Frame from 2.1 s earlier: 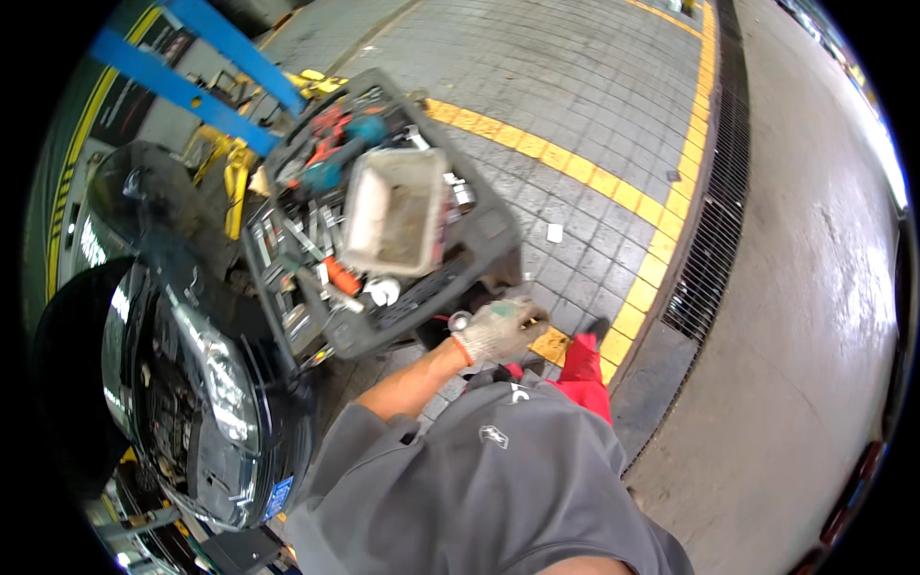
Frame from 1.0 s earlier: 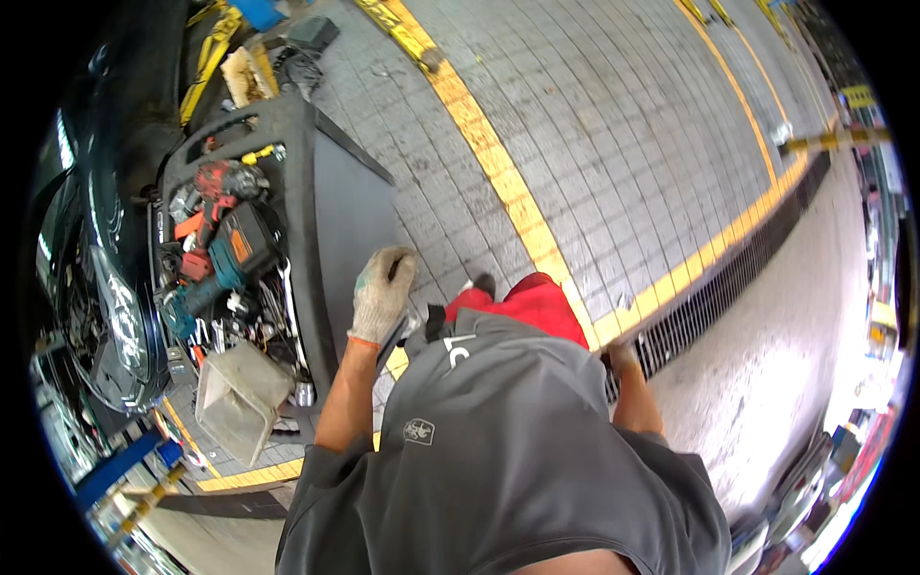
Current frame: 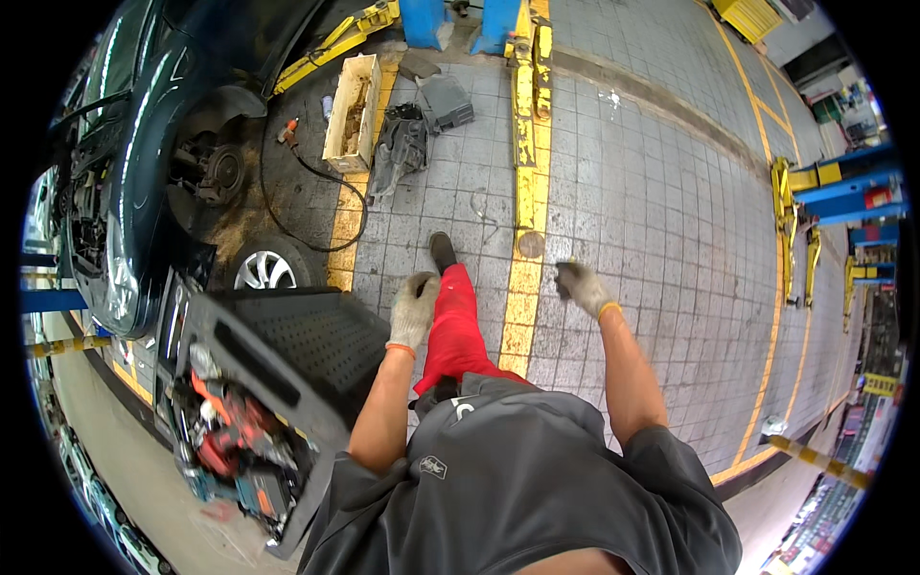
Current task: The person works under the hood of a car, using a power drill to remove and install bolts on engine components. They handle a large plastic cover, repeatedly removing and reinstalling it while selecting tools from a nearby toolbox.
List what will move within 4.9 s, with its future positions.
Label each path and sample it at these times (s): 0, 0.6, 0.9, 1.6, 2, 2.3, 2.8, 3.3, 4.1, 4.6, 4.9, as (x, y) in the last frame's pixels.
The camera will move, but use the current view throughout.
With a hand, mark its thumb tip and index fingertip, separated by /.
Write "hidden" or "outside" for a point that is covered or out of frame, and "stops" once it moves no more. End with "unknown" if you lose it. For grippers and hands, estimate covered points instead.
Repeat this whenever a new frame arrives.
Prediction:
dusty black plastic battery tray: (408, 132) (408, 132) (408, 132) (415, 133) (416, 133) (408, 140) (405, 114) (413, 112) (391, 180) (371, 128) (375, 112)
black molded air intake resonator: (395, 155) (395, 155) (395, 155) (399, 150) (391, 148) (380, 158) (373, 202) (384, 198) stops
left hand: (432, 283)/(430, 279) (354, 233)/(352, 244) (393, 244)/(392, 256) (421, 168)/(414, 169) (412, 178)/(410, 179) (396, 202)/(392, 200) (390, 235)/(388, 241) (404, 215)/(404, 217) (370, 252)/(372, 256) (337, 209)/(328, 209) (361, 221)/(319, 200)
right hand: (565, 274)/(561, 275) (553, 196)/(553, 205) (475, 122)/(481, 132) (427, 126)/(437, 122) (434, 120)/(437, 123) (430, 117)/(435, 120) (439, 89)/(446, 93) (458, 80)/(463, 86) (450, 121)/(457, 132) (454, 87)/(454, 79) (465, 84)/(458, 78)

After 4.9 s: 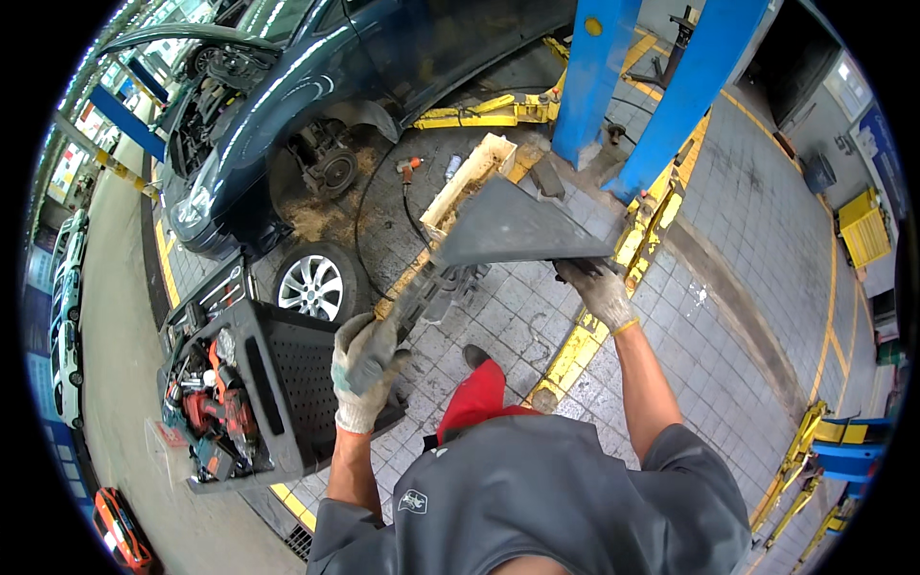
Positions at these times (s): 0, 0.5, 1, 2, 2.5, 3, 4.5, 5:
dusty black plastic battery tray: (474, 259) (459, 388) (291, 534) outside (197, 550) (159, 475) (160, 198) (191, 162)
left hand: (407, 355)/(382, 322) (403, 482)/(391, 471) outside outside (247, 561)/(243, 548) (199, 512)/(202, 502) (149, 242)/(162, 241) (167, 213)/(179, 205)
right hand: (567, 270)/(567, 256) (547, 303)/(543, 270) (283, 449)/(255, 419) (194, 538)/(184, 520) (181, 536)/(173, 526) (141, 459)/(139, 445) (161, 229)/(172, 225) (184, 189)/(196, 189)

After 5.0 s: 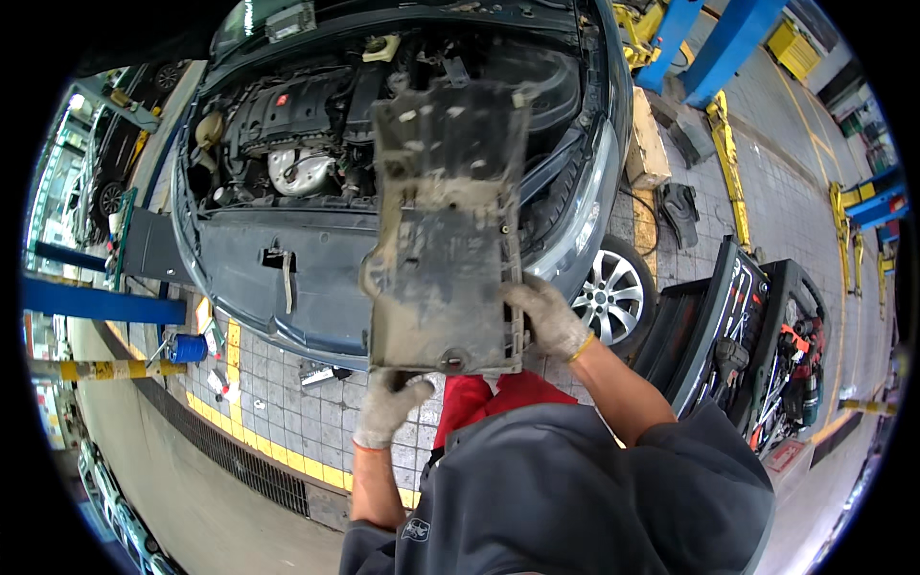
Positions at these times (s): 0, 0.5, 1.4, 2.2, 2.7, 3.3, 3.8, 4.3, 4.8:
dusty black plastic battery tray: (447, 237) (553, 149) (442, 148) (440, 155) (442, 159) (428, 174) (416, 186) (422, 172) (431, 170)
black wiring connector with purple latch: hidden (446, 70) hidden hidden hidden (485, 98) (481, 105) (475, 87) (491, 55)
left hand: (422, 382)/(417, 351) (428, 151)/(421, 133) (414, 194)/(427, 204) (376, 177)/(391, 183) (390, 192)/(387, 204) (373, 208)/(372, 213) (354, 213)/(356, 219) (364, 204)/(368, 211) (372, 202)/(374, 212)
right hand: (504, 291)/(496, 282) (587, 212)/(584, 208) (472, 176)/(467, 180) (463, 132)/(478, 134) (451, 75)/(467, 78) (431, 53)/(440, 40) (440, 62)/(452, 51) (451, 69)/(471, 64) (482, 41)/(480, 44)

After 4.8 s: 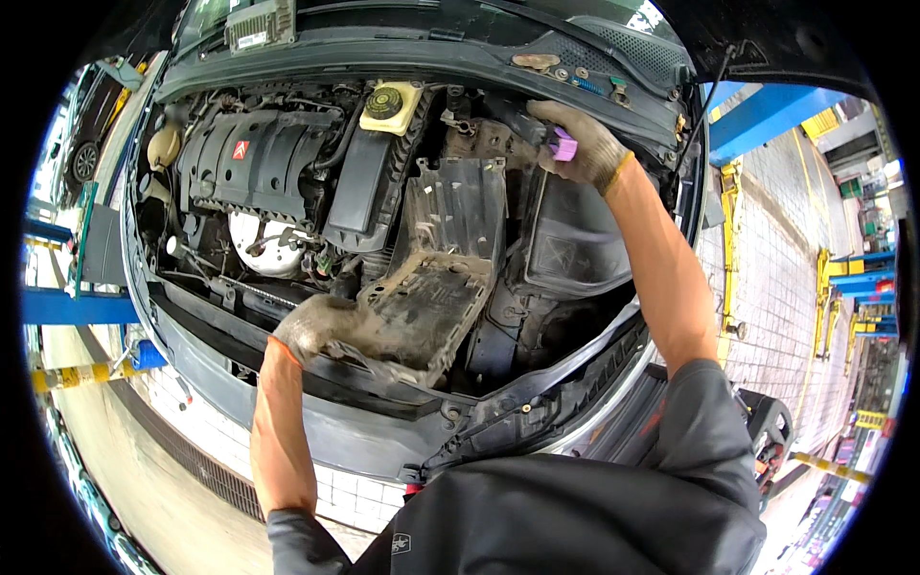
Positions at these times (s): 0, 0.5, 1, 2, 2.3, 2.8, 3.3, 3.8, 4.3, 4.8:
dusty black plastic battery tray: (431, 276) (429, 253) (445, 229) (467, 187) (468, 187) (462, 188) (464, 188) (464, 192) (464, 194) (460, 200)
black wiring connector with purple latch: (538, 134) (546, 136) (545, 136) (551, 137) (554, 136) (559, 136) (551, 138) (553, 142) (547, 146) (432, 135)
left hand: (359, 320)/(358, 319) (329, 320)/(349, 287) (359, 285)/(376, 272) (427, 224)/(441, 224) (426, 224)/(443, 223) (429, 233)/(447, 232) (438, 229)/(449, 223) (429, 236)/(442, 226) (420, 241)/(435, 225) (426, 234)/(442, 225)
right hand: (532, 112)/(525, 112) (546, 106)/(528, 119) (544, 107)/(524, 122) (552, 108)/(527, 114) (557, 106)/(532, 116) (559, 108)/(526, 121) (551, 109)/(532, 115) (554, 112)/(534, 120) (547, 111)/(526, 122) (451, 142)/(456, 146)

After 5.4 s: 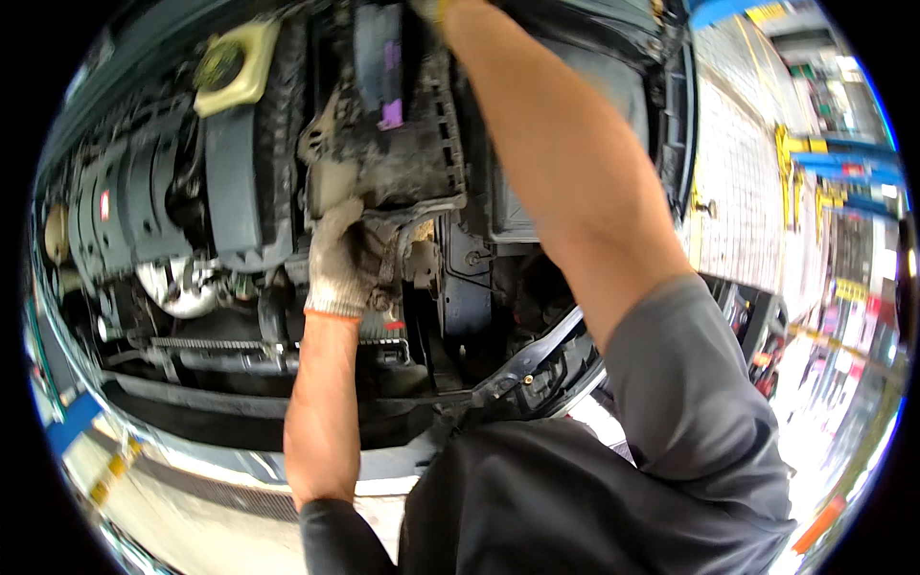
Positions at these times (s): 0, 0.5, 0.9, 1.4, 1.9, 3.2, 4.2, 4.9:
dusty black plastic battery tray: (385, 144) (370, 154) (365, 150) (368, 149) (378, 146) (379, 136) (388, 145) (405, 109)
black wiring connector with purple latch: (379, 69) (379, 69) (379, 69) (379, 69) (379, 69) (379, 69) (370, 77) (464, 24)
left hand: (346, 205)/(361, 182) (332, 211)/(349, 180) (347, 195)/(351, 176) (350, 196)/(363, 178) (349, 187)/(355, 175) (360, 175)/(371, 191) (404, 205)/(393, 190) (396, 121)/(384, 94)
right hand: (391, 6)/outside outside outside outside unknown

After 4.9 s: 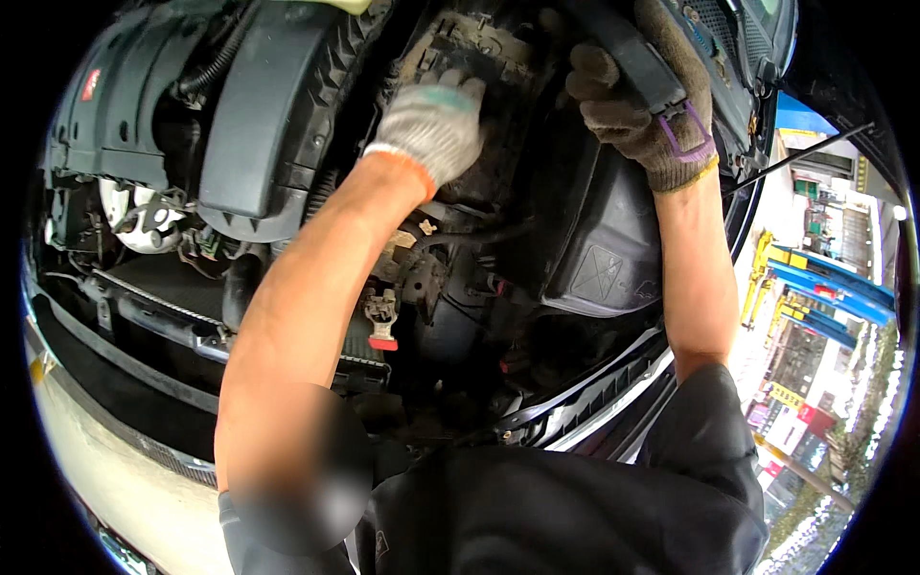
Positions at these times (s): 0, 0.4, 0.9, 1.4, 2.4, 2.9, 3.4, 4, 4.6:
dusty black plastic battery tray: (467, 108) (430, 98) (439, 99) (434, 131) (437, 112) (444, 112) (448, 116) (441, 111) (461, 123)
black wiring connector with purple latch: (647, 79) (636, 85) (515, 70) (524, 79) (515, 74) (510, 79) (488, 46) (503, 32) (465, 39)
left hand: (453, 116)/(451, 82) (519, 82)/(511, 38) (497, 81)/(502, 63) (479, 36)/(475, 22) outside outside outside outside outside
right hand: (622, 6)/outside outside (526, 73)/(502, 58) (493, 32)/(506, 41) (472, 21)/outside (472, 50)/outside (452, 1)/outside outside outside

